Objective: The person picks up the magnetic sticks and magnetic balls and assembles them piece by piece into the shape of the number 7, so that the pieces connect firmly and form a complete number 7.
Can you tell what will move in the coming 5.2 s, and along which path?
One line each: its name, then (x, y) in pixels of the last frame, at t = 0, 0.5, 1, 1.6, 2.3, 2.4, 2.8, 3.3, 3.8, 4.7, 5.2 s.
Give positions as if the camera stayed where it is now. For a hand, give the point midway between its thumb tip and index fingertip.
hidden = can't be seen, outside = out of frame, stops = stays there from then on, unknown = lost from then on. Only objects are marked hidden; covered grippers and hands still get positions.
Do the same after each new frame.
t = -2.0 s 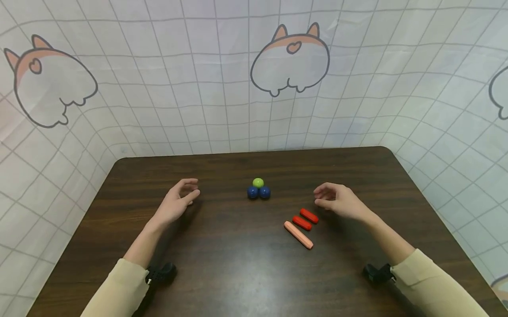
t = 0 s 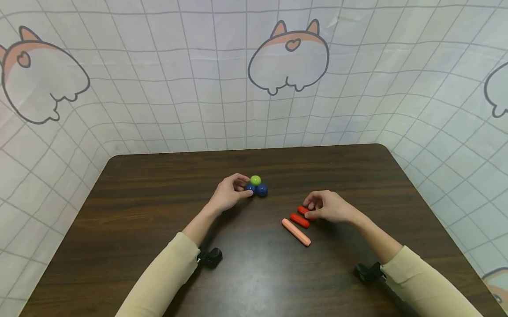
blue magnetic ball: (250, 189) (250, 189) (248, 194) (246, 200) (247, 203) (247, 203) (247, 204) (248, 204) (247, 204) (245, 200) (243, 200)
short red magnetic stick: (306, 211) (305, 211) (305, 208) (286, 202) (271, 202) (269, 202) (265, 204) (262, 204) (262, 204) (260, 203) (257, 202)
left hand: (250, 185) (251, 187) (249, 192) (248, 197) (249, 201) stops
right hand: (302, 209) (303, 210) (301, 206) (285, 200) (271, 201) (269, 201) (265, 202) (264, 202) (265, 202) (263, 201) (266, 189)

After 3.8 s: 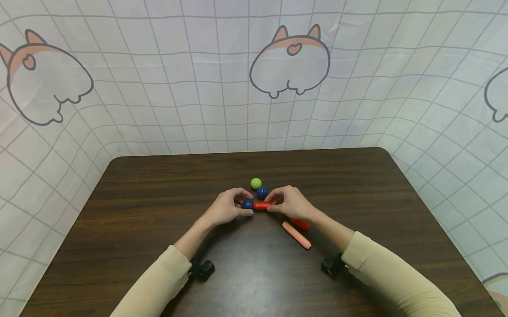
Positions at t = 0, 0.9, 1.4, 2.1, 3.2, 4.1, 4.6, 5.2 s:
blue magnetic ball: (248, 206) (245, 202) (243, 202) (239, 201) (237, 195) (242, 192) stops
short red magnetic stick: (263, 206) (260, 205) (258, 204) (255, 203) (252, 197) (256, 193) stops
left hand: (252, 204) (255, 204) (253, 203) (250, 201) (248, 195) (252, 193) stops
right hand: (265, 204) (264, 204) (267, 191) (262, 191) (270, 194) (269, 192) (277, 191) (288, 205)

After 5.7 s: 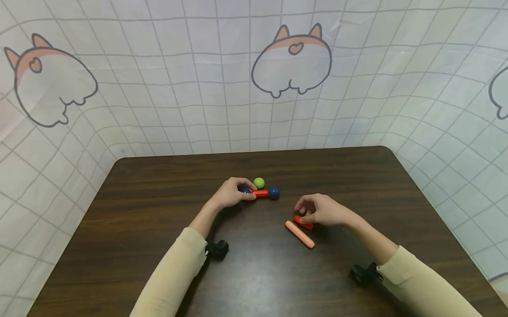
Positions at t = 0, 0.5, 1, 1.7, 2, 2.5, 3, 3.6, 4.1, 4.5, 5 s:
short red magnetic stick: (303, 223) (303, 223) (302, 219) (282, 212) (275, 211) (266, 215) (258, 223) (253, 226) stops
right hand: (295, 213) (297, 219) (297, 215) (278, 208) (271, 208) (263, 212) (255, 220) (249, 224) (252, 222) (268, 213) (281, 215)

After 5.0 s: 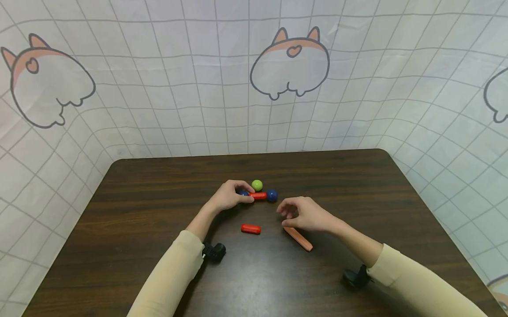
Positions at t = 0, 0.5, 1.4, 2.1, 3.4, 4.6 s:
long peach magnetic stick: (298, 237) (298, 237) (299, 235) (293, 227) (280, 216) (274, 214)
right hand: (279, 217) (288, 222) (290, 228) (285, 219) (277, 206) (272, 205)

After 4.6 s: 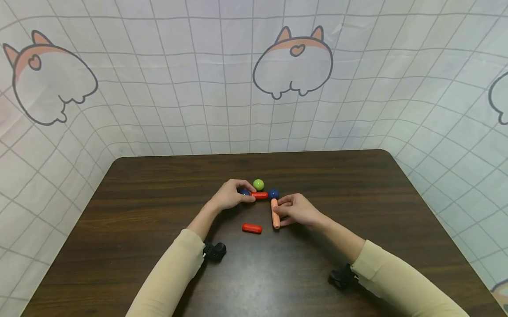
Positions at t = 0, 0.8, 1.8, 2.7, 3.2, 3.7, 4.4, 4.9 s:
short red magnetic stick: (252, 228) (252, 228) (252, 228) (254, 233) (259, 237) (260, 236) stops
left hand: (255, 194) (256, 194) (256, 225) (258, 231) (261, 233) (263, 232) (264, 230) (262, 220)

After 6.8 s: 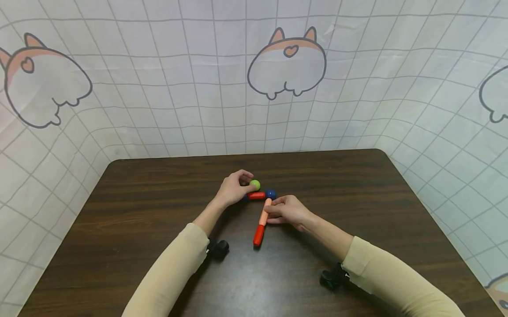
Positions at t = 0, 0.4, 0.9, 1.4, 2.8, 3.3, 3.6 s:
green magnetic ball: (255, 185) (255, 185) (251, 184) (245, 181) (248, 209) (246, 222) (244, 229)
left hand: (254, 181) (256, 181) (253, 182) (247, 179) (250, 208) (249, 220) (246, 227)

